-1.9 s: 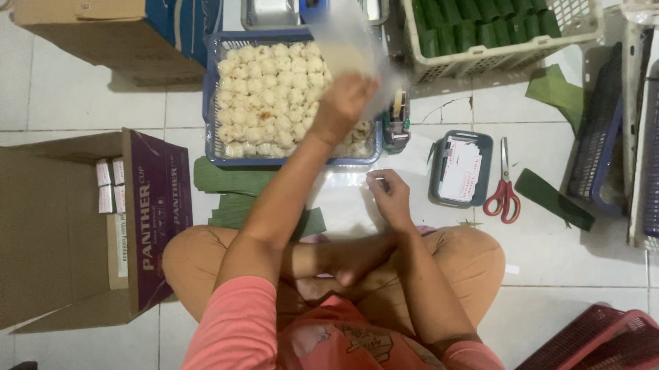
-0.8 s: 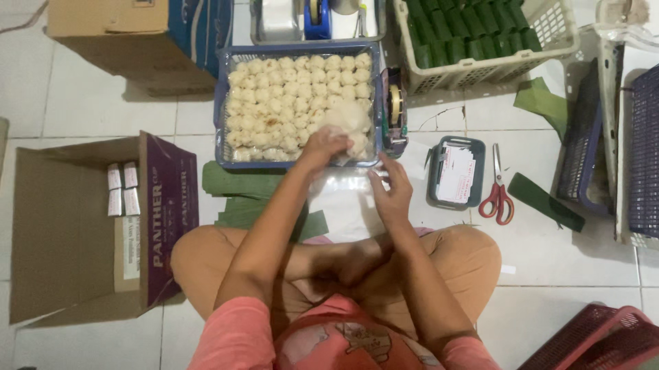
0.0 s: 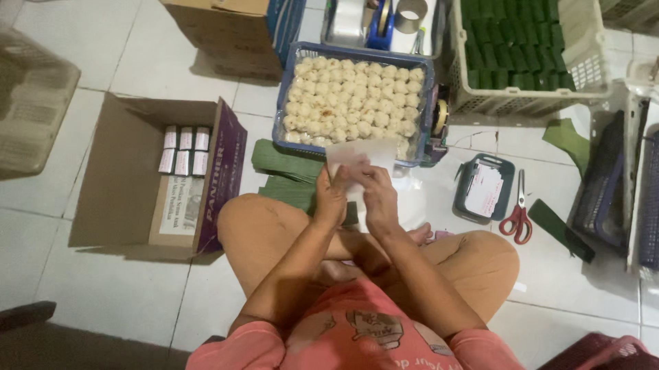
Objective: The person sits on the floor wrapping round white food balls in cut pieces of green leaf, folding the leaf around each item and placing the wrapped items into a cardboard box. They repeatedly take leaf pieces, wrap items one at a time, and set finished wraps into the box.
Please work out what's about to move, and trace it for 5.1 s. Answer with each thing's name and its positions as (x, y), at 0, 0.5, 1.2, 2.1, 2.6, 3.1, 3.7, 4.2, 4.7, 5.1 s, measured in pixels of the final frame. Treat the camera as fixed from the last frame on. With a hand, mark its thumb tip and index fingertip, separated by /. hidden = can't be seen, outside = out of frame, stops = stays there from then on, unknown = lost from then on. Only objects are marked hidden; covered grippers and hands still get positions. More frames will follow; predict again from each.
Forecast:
translucent plastic wrapping sheet: (360, 160) (364, 151) (349, 172) (358, 187) (351, 180) hidden hidden hidden hidden hidden
round white food ball: (368, 166) (354, 169) (349, 175) (362, 190) (354, 180) hidden hidden hidden hidden hidden
green leaf piece: hidden hidden hidden hidden (329, 183) (375, 176) (370, 162) (354, 185) (376, 197) (381, 186)
left hand: (345, 167)/(350, 151) (367, 174)/(360, 154) (356, 175)/(355, 171) (263, 147)/(258, 147) (309, 164)/(339, 169) (364, 168)/(368, 155) (363, 177)/(359, 153) (352, 191)/(338, 170) (361, 180)/(349, 179) (352, 173)/(348, 174)
right hand: (361, 187)/(354, 173) (363, 186)/(377, 158) (362, 189)/(368, 172) (372, 194)/(370, 188) (365, 181)/(366, 170) (379, 183)/(377, 178) (365, 183)/(375, 164) (360, 195)/(367, 185) (380, 195)/(389, 191) (384, 185)/(395, 178)

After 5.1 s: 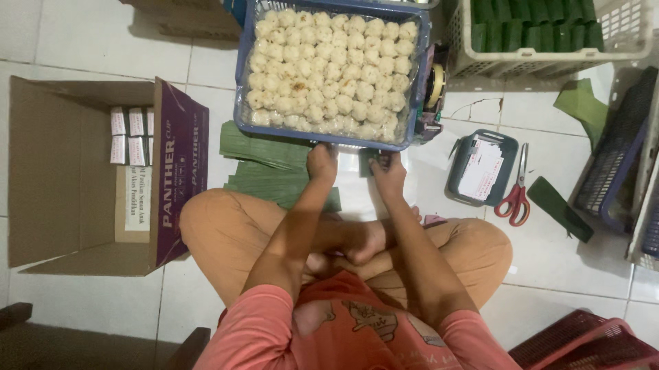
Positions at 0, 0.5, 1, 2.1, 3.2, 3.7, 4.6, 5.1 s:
green leaf piece: (369, 161) (366, 158) (341, 169) (335, 173) (338, 179) (335, 177) (322, 173) (356, 181)
small clear plastic bag: (350, 164) (337, 164) (333, 170) (335, 173) (338, 179) (335, 177) (322, 173) (356, 177)
white paper label with red print: hidden hidden hidden hidden (478, 164) (460, 157) (329, 177) hidden
left hand: (337, 146)/(332, 148) (314, 160)/(314, 158) (315, 163)/(321, 162) (341, 171)/(338, 155) (348, 179)/(339, 152) (348, 178)/(336, 147) (339, 169)/(322, 145) (351, 171)/(352, 162)
right hand: (372, 161)/(384, 152) (367, 157)/(378, 146) (354, 171)/(360, 164) (484, 177)/(487, 176) (478, 165)/(484, 162) (471, 161)/(468, 156) (344, 189)/(348, 168) (383, 171)/(387, 152)

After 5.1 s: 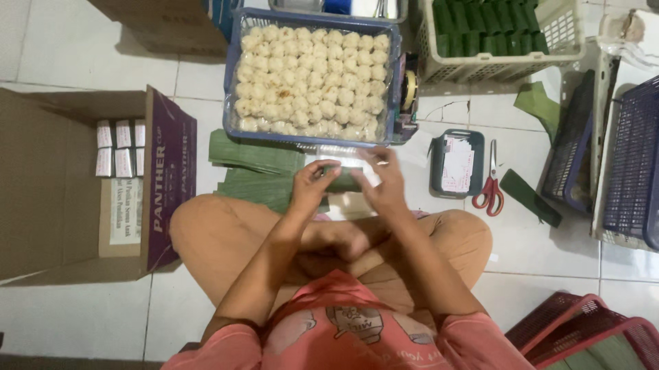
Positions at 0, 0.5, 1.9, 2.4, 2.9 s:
green leaf piece: (343, 180) (350, 166) (318, 165) (146, 134) hidden
small clear plastic bag: (343, 177) (350, 165) (318, 165) (146, 134) hidden
white paper label with red print: hidden hidden (321, 158) (142, 131) hidden
left hand: (337, 171)/(338, 163) (345, 167)/(342, 159) (316, 183)/(306, 157) (161, 145)/(143, 147) (208, 183)/(206, 183)
right hand: (367, 169)/(370, 151) (410, 126)/(408, 126) (331, 172)/(325, 146) (314, 144)/(311, 117) (324, 180)/(321, 166)

